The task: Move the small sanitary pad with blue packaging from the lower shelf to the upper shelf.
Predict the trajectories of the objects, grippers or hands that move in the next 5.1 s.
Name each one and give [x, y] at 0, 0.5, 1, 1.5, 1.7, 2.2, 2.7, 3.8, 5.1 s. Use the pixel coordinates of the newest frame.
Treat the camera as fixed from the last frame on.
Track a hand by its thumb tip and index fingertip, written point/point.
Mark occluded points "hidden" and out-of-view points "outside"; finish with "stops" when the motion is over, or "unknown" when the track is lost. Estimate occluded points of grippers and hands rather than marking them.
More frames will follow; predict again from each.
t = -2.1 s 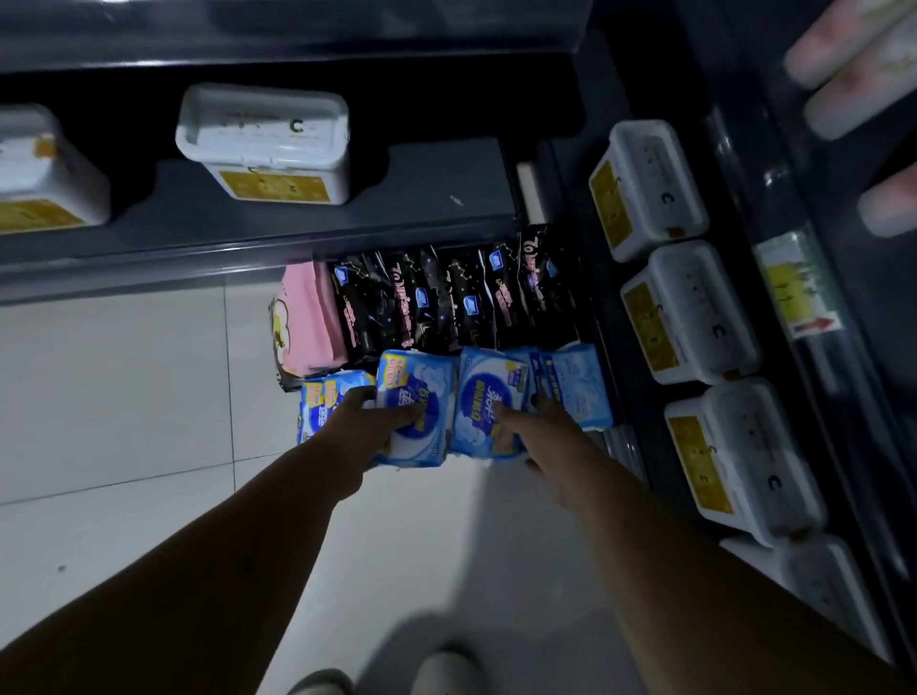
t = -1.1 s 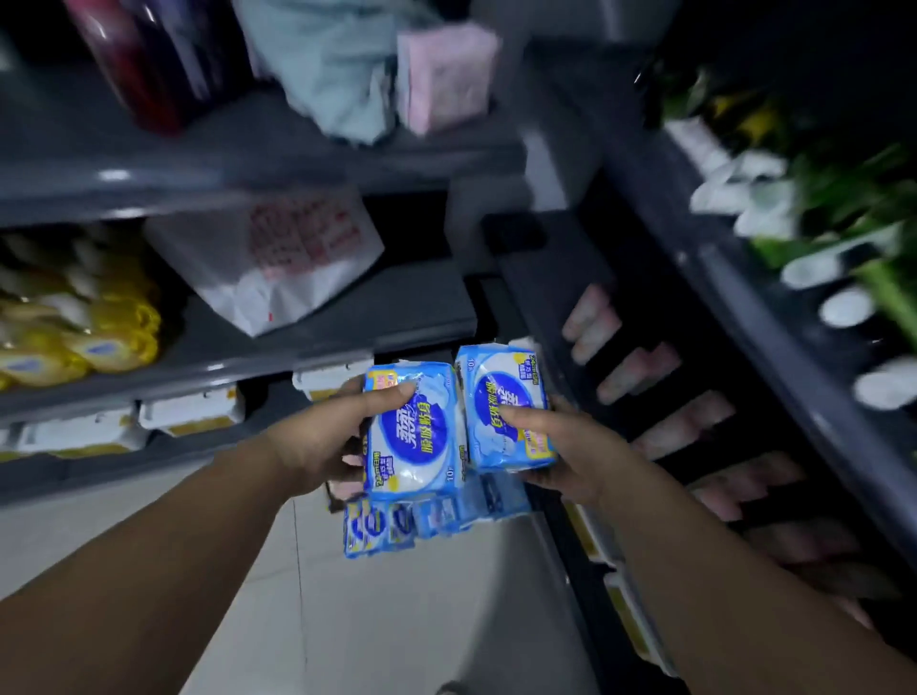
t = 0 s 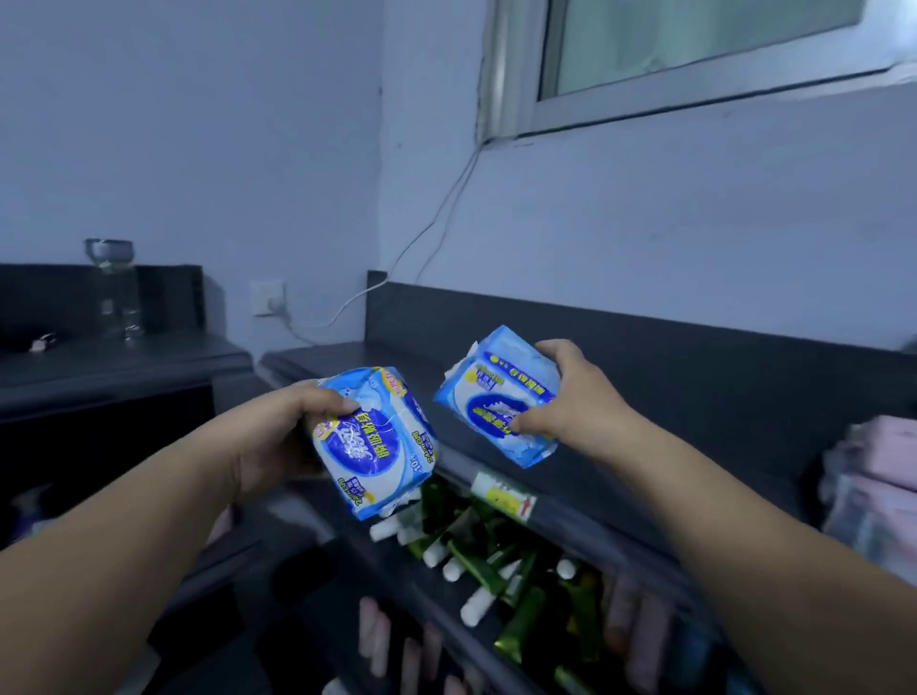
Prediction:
blue sanitary pad pack: [372, 440] [542, 377] [598, 383] [634, 416] [633, 419] [648, 435] [651, 427] stops
blue sanitary pad pack: [499, 397] [668, 379] [712, 420] [706, 437] [706, 438] [730, 445] [736, 444] stops
left hand: [361, 428]/[376, 410] [536, 358]/[533, 367] [594, 359]/[591, 371] [627, 372]/[625, 401] [628, 395]/[617, 405] [614, 432]/[609, 429] [648, 456]/[630, 399] [492, 443]/[462, 394] outside
right hand: [510, 425]/[528, 356] [678, 379]/[682, 376] [727, 398]/[736, 404] [697, 438]/[727, 417] [708, 459]/[727, 416] [739, 452]/[750, 421] [759, 458]/[762, 432] [524, 440]/[532, 402] outside/[267, 684]

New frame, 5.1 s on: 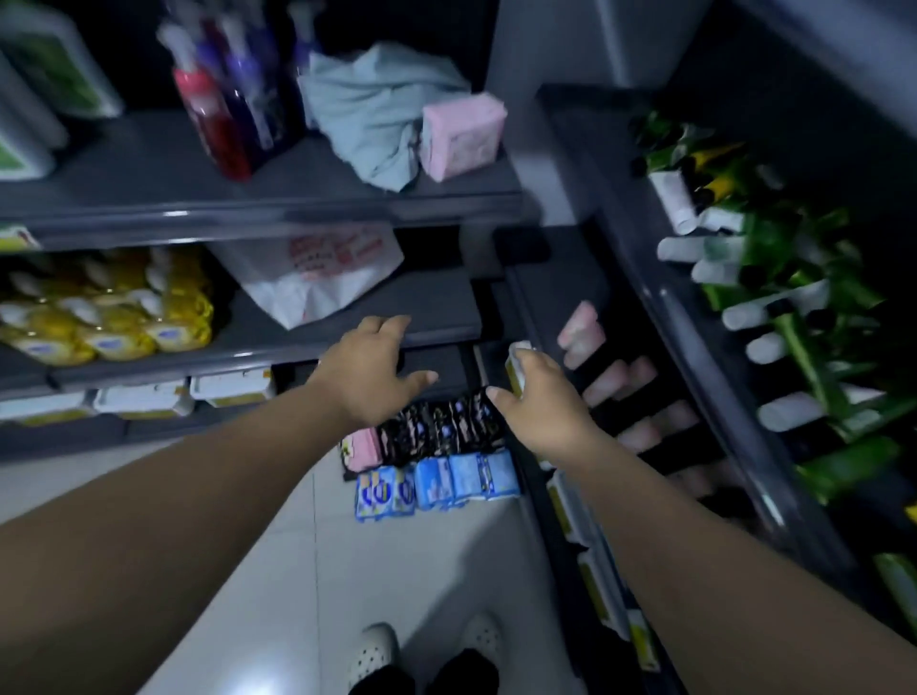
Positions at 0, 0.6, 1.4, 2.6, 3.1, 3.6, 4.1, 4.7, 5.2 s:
blue sanitary pad pack: [364, 496] [364, 496] [365, 497] [384, 377] [579, 173] outside outside outside outside
blue sanitary pad pack: [383, 492] [383, 492] [387, 488] [472, 375] [715, 225] outside hidden hidden hidden
left hand: [435, 370]/[401, 311] [407, 463]/[373, 451] [365, 481]/[375, 492] [378, 352]/[389, 367] [586, 86]/[565, 164] outside outside outside outside
right hand: [489, 385]/[515, 352] [448, 474]/[462, 465] [379, 500]/[403, 475] [463, 382]/[487, 357] [710, 203]/[735, 187] outside unknown

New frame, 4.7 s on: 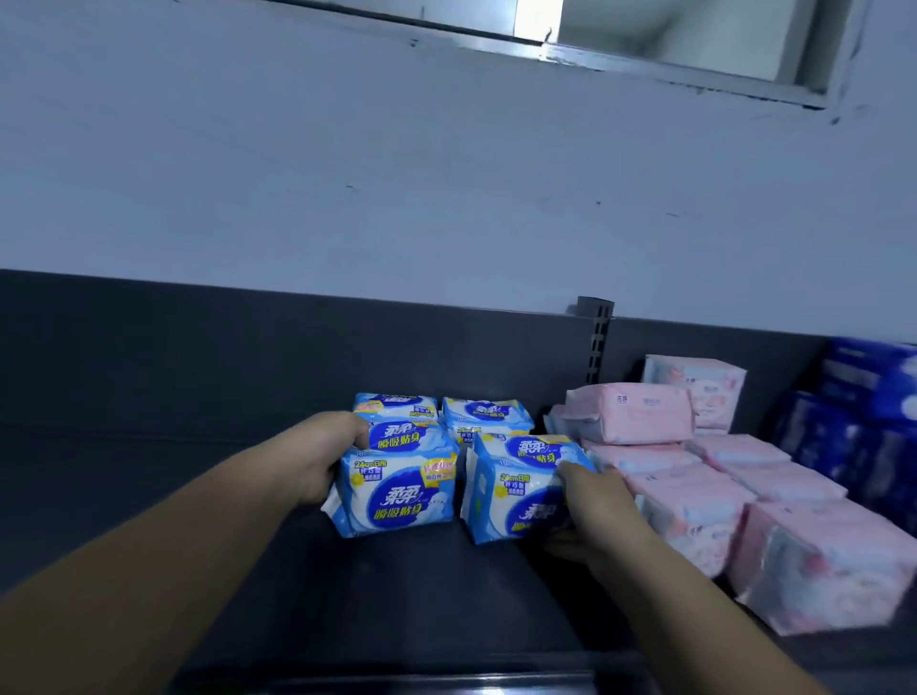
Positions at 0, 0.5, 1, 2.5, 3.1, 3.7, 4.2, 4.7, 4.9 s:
blue sanitary pad pack: [521, 486] [513, 476] [540, 477] hidden hidden hidden hidden hidden hidden
left hand: [357, 455]/[374, 452] [361, 430]/[365, 439] [373, 449]/[327, 414] unknown
right hand: [557, 472]/[562, 466] [531, 457]/[558, 446] [488, 479]/[490, 413] outside outside outside outside unknown

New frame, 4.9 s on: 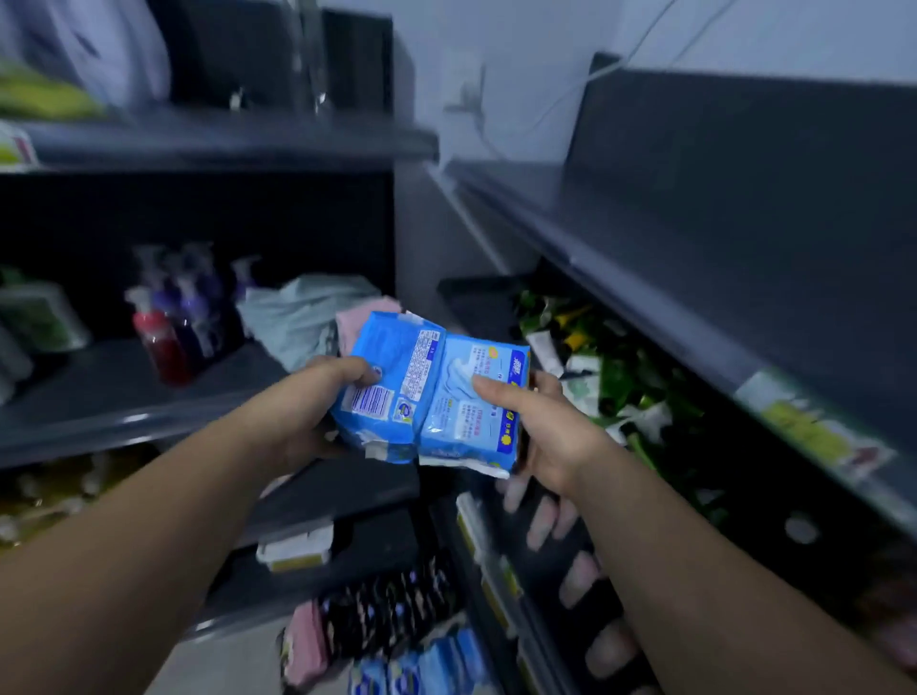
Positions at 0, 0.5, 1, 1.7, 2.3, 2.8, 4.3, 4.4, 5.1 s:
blue sanitary pad pack: [390, 384] [669, 104] outside [853, 165] outside outside outside outside outside
blue sanitary pad pack: [474, 403] [783, 164] outside outside outside outside outside stops
left hand: [378, 386]/[386, 381] [751, 68]/[649, 116] outside/[844, 122] outside/[876, 184] outside outside outside outside outside
right hand: [475, 386]/[503, 381] [845, 132]/[833, 121] outside outside outside outside outside outside outside

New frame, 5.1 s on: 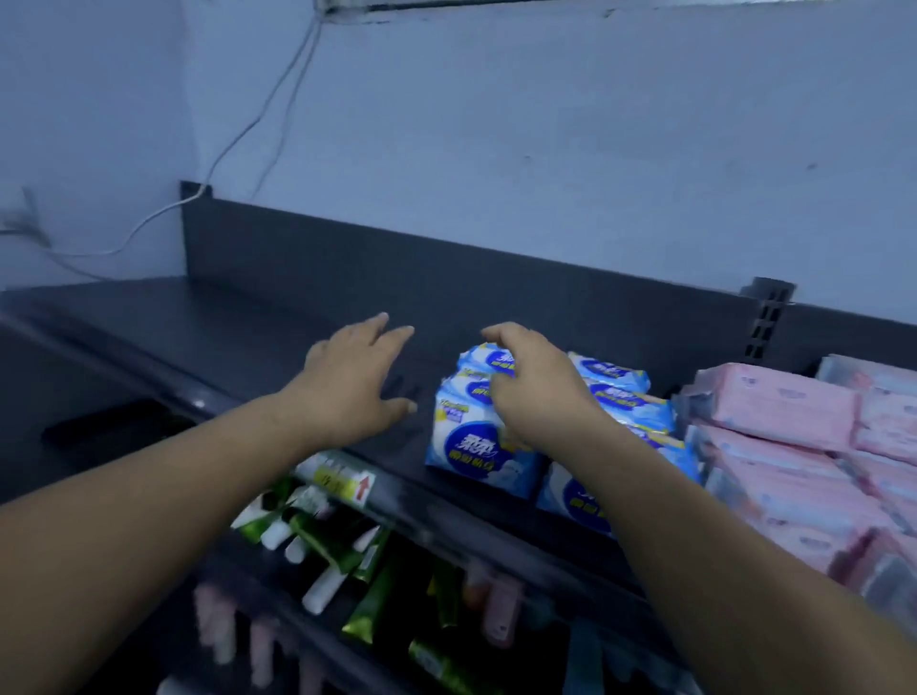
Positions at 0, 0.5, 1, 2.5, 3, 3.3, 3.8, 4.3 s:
blue sanitary pad pack: hidden hidden outside outside outside outside outside [68, 461]
left hand: [417, 403]/[409, 315] [161, 490]/[112, 406] outside outside outside outside outside outside
right hand: [505, 373]/[480, 328] [197, 467]/[229, 399] outside/[53, 620] outside outside outside outside [174, 410]/[155, 442]

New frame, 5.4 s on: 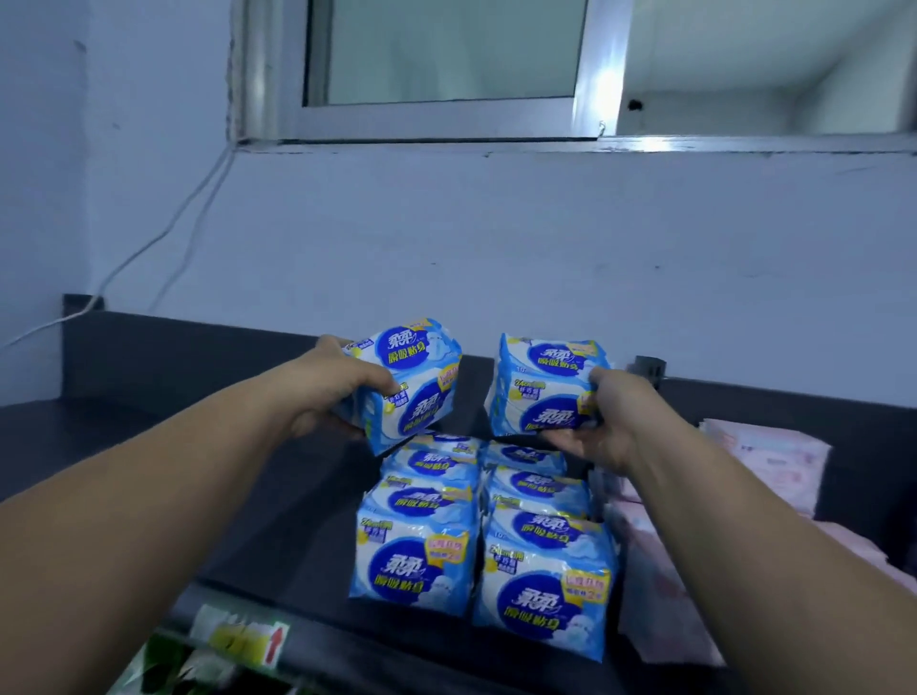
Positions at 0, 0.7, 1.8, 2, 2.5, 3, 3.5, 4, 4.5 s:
blue sanitary pad pack: [403, 381] [451, 412] [444, 427] [444, 427] hidden hidden hidden hidden hidden
blue sanitary pad pack: [546, 385] [537, 431] [530, 446] [530, 446] hidden hidden hidden hidden hidden
left hand: [403, 394]/[388, 371] [434, 402]/[424, 385] [150, 511]/[99, 447] [32, 591]/outside outside outside outside outside outside
right hand: [582, 380]/[566, 387] [558, 395]/[561, 429] [210, 507]/[243, 441] [85, 582]/[135, 499] outside outside outside outside outside

